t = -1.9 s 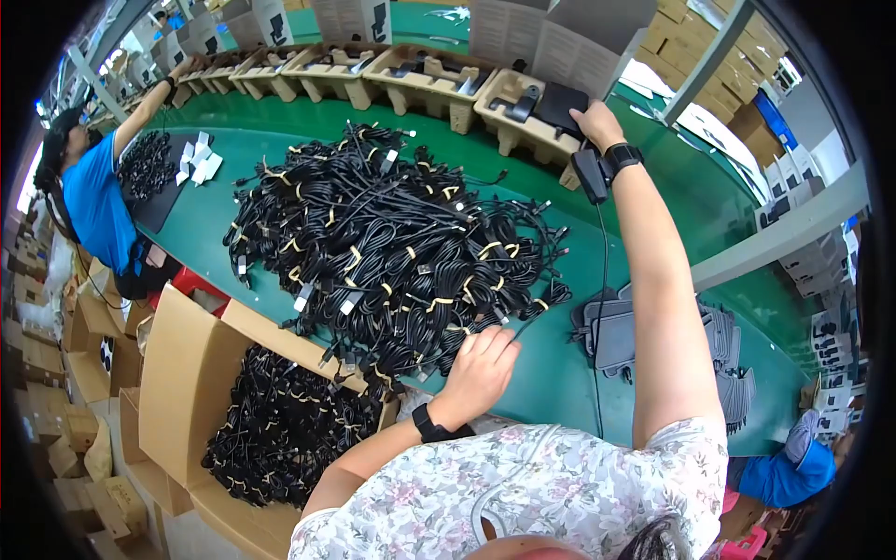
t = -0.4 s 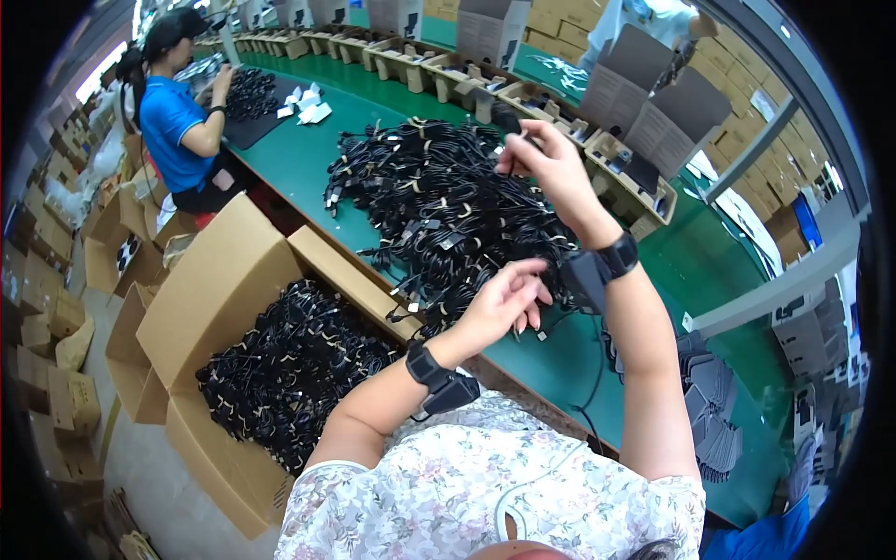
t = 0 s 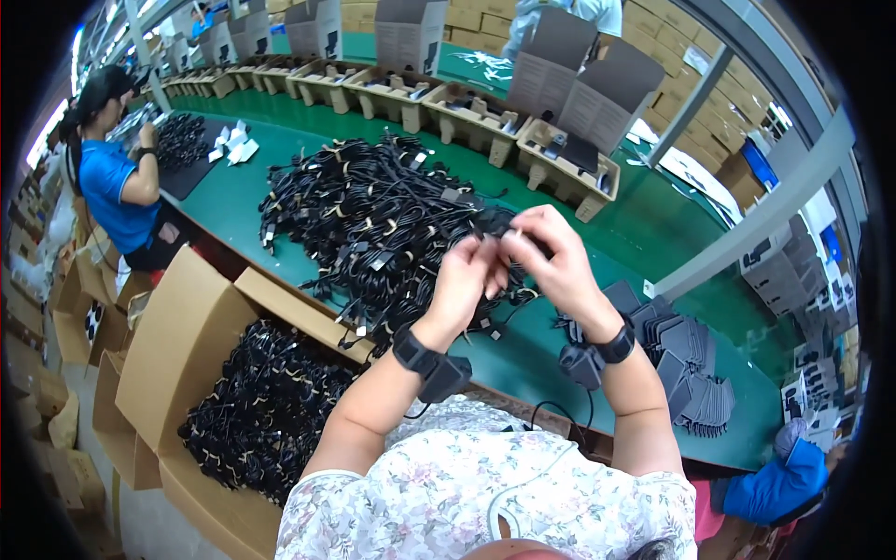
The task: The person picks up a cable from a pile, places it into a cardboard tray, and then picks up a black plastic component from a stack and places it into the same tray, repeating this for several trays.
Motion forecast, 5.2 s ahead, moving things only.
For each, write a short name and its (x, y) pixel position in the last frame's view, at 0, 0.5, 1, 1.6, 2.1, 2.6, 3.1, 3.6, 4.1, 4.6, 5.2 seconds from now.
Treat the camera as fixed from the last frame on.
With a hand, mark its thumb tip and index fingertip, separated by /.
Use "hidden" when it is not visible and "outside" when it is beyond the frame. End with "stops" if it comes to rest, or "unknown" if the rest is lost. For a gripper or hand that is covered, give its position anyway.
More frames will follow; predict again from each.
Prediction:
coiled black USB cable: (491, 224) (571, 163) (552, 119) (554, 125) (558, 155) (563, 148) (586, 164) (586, 164) (586, 164) hidden hidden
black square plastic plate: hidden hidden hidden hidden hidden hidden (586, 320) (574, 295) (492, 265) (454, 306) (467, 320)
left hand: (500, 243)/(515, 239) (465, 282)/(472, 256) (457, 312)/(468, 300) (456, 315)/(470, 307) (453, 318)/(466, 311) (449, 315)/(462, 312) (447, 305)/(460, 305) (485, 317)/(498, 310) (501, 294)/(504, 293) (459, 314)/(464, 308) (468, 317)/(474, 309)
right hand: (513, 234)/(508, 218) (577, 186)/(577, 159) (558, 132)/(558, 129) (542, 143)/(550, 149) (556, 157)/(560, 156) (559, 162)/(558, 161) (583, 280)/(583, 245) (577, 310)/(586, 270) (546, 249)/(544, 231) (578, 164)/(594, 147) (592, 167)/(592, 163)

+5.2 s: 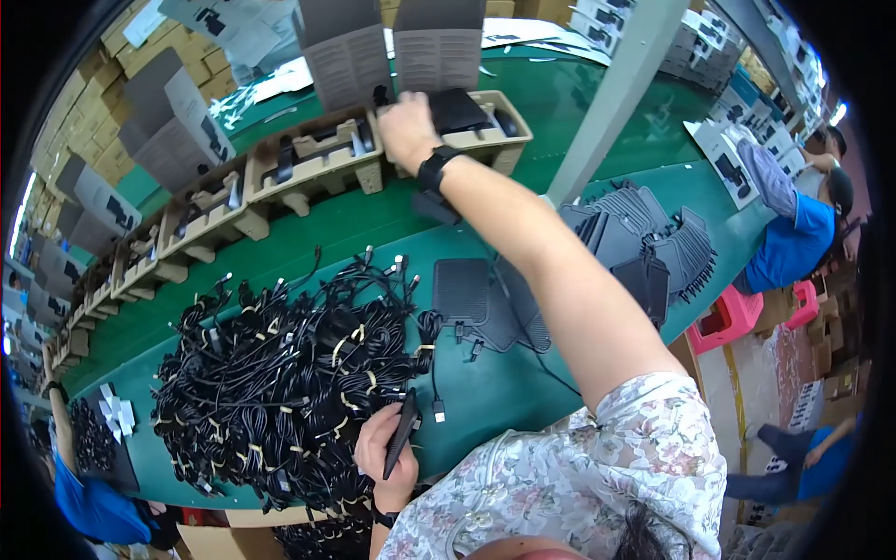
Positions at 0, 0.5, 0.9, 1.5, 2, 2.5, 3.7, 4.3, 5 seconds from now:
coiled black USB cable: hidden (417, 131) (432, 132) (433, 133) (440, 129) hidden (482, 126) stops
black square plastic plate: (400, 434) (416, 429) (413, 427) (408, 426) (409, 428) (364, 396) (381, 116) (414, 117) (414, 117)
left hand: (399, 426)/(396, 420) (418, 427)/(403, 414) (407, 423)/(401, 416) (410, 424)/(397, 413) (407, 424)/(397, 414) (387, 411)/(378, 401) (420, 423)/(409, 409) unknown
right hand: (393, 127)/(390, 122) (419, 112)/(421, 112) (427, 115)/(429, 116) (437, 116)/(436, 114) (448, 109)/(435, 109) (418, 123)/(410, 107) (408, 110)/(414, 106) (518, 112)/(519, 113) (511, 90)/(508, 92)

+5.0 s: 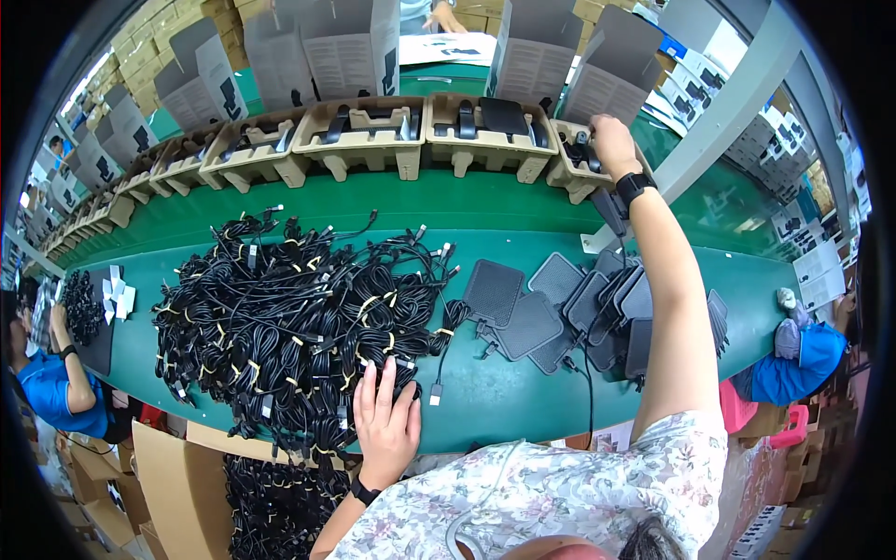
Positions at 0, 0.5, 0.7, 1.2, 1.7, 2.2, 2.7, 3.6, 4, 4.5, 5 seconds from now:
coiled black USB cable: hidden hidden hidden hidden (384, 325) (446, 265) (548, 155) (388, 390) (412, 382) (494, 205) (536, 108)
left hand: (415, 404)/(410, 388) (415, 408)/(410, 392) (416, 406)/(412, 390) (415, 400)/(412, 385) (395, 406)/(396, 394) (395, 330)/(355, 300) (395, 284)/(352, 261) (378, 370)/(381, 365) (386, 386)/(384, 362) (453, 394)/(444, 374) (441, 407)/(444, 394)
right hand: (596, 131)/(592, 132) (571, 135)/(572, 138) (580, 133)/(582, 135) (509, 168)/(504, 154) (383, 337)/(381, 313) (449, 262)/(435, 239) (552, 146)/(538, 133) (384, 413)/(358, 393) (405, 394)/(383, 380) (515, 238)/(503, 219) (545, 100)/(546, 94)

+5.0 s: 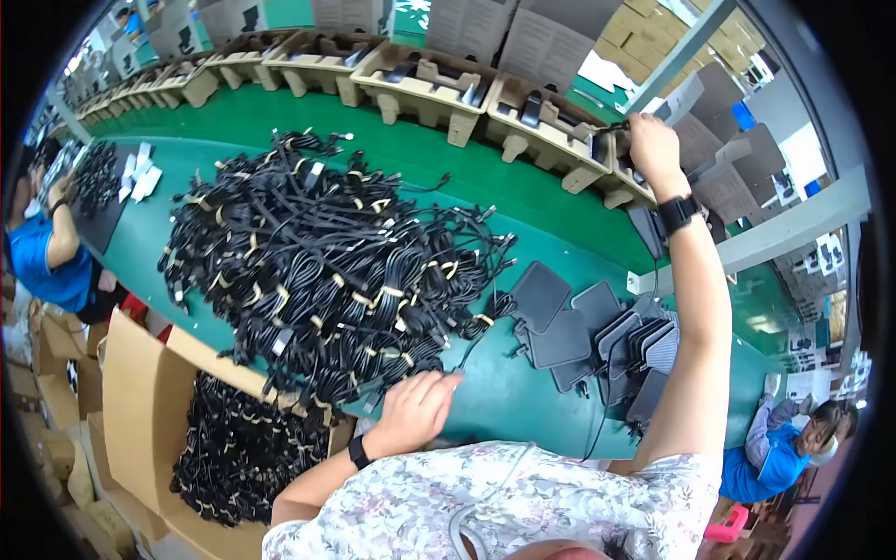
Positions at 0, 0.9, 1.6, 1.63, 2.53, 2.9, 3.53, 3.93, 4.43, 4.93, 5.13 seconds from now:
black square plastic plate: hidden hidden hidden hidden (535, 308) (644, 143) (589, 134) hidden hidden hidden hidden
coiled black USB cable: hidden hidden hidden hidden hidden hidden hidden (384, 279) (503, 271) (578, 286) (528, 335)
left hand: (448, 389)/(456, 377) (434, 402)/(449, 379) (438, 388)/(449, 375) (438, 387)/(448, 376) (537, 355)/(533, 309) (454, 394)/(458, 377) (439, 387)/(444, 375) (451, 376)/(453, 367) (475, 305)/(494, 298) (535, 377)/(540, 378) (504, 347)/(507, 351)
right hand: (636, 130)/(639, 124) (630, 134)/(633, 142) (629, 145)/(638, 143) (624, 148)/(635, 144) (549, 296)/(547, 255) (655, 132)/(666, 130) (586, 128)/(590, 117) (409, 302)/(380, 290) (504, 265)/(487, 249) (589, 263)/(568, 249) (530, 356)/(511, 333)

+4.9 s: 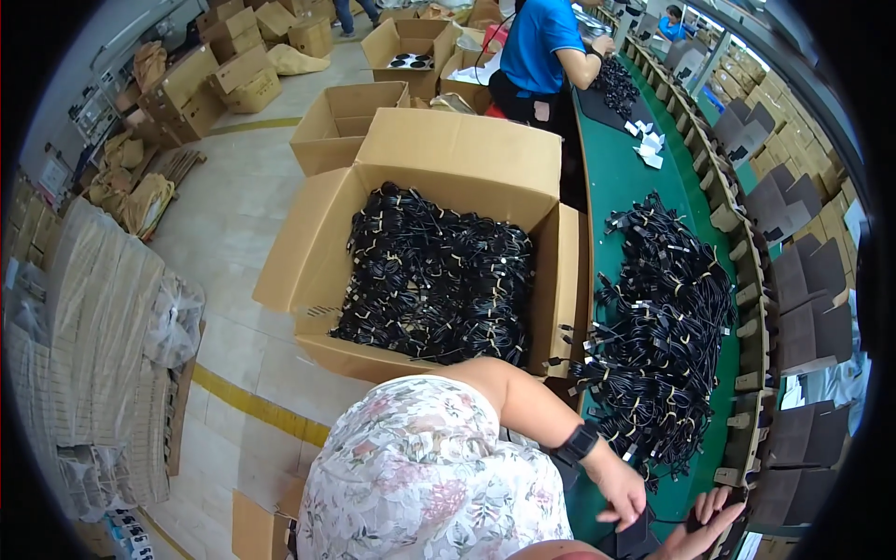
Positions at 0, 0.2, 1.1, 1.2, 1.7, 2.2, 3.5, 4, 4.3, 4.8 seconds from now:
coiled black USB cable: (717, 510) (671, 504) (742, 534) (744, 534) (741, 518) (736, 529) hidden hidden hidden hidden
black square plastic plate: (626, 535) (626, 535) (626, 535) (626, 535) (626, 535) (626, 535) (759, 514) (747, 504) hidden hidden
left hand: (630, 525)/(621, 530) (644, 497)/(635, 501) (592, 479)/(597, 476) (589, 478)/(596, 476) (579, 474)/(592, 472) (578, 473)/(593, 471) (583, 474)/(589, 472) (581, 479)/(589, 477) (583, 483)/(589, 479) (601, 481)/(602, 476)
right hand: (731, 506)/(736, 493) (676, 507)/(686, 490) (744, 536)/(748, 538) (747, 533)/(750, 537) (742, 515)/(739, 523) (737, 522)/(733, 530) (754, 516)/(742, 526) (746, 505)/(746, 518) (726, 401)/(731, 391) (679, 342)/(688, 324)

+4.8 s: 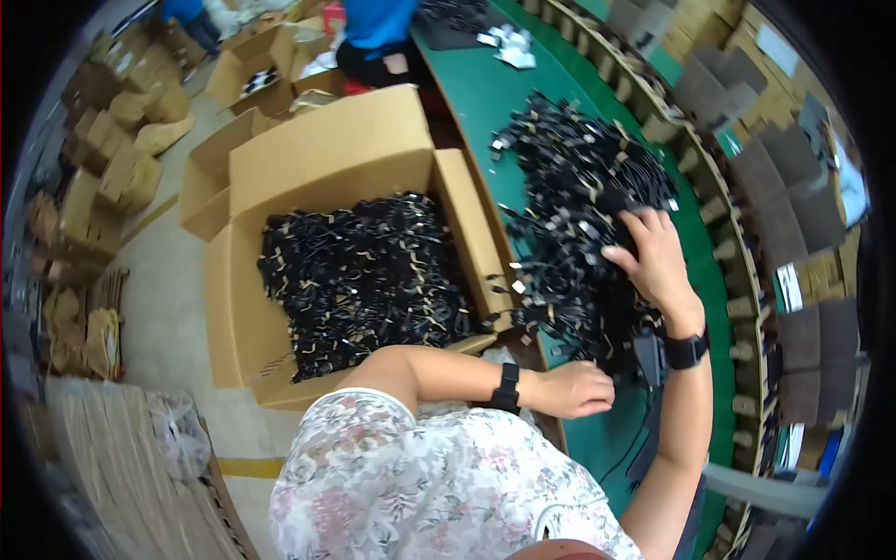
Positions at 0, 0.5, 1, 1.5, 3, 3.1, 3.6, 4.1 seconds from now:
coiled black USB cable: (623, 231) (624, 239) (711, 366) (705, 421) (773, 367) (775, 366) hidden hidden
left hand: (604, 409)/(603, 403) (618, 391)/(615, 384) (687, 344)/(687, 359) (661, 405)/(670, 394) (557, 417)/(588, 414) (562, 415)/(592, 412) (585, 402)/(598, 405) (604, 412)/(628, 404)
right hand: (623, 240)/(626, 216) (632, 238)/(639, 226) (722, 365)/(709, 351) (701, 428)/(712, 410) (771, 365)/(772, 368) (774, 365)/(776, 365) (752, 375)/(767, 367) (641, 434)/(665, 404)

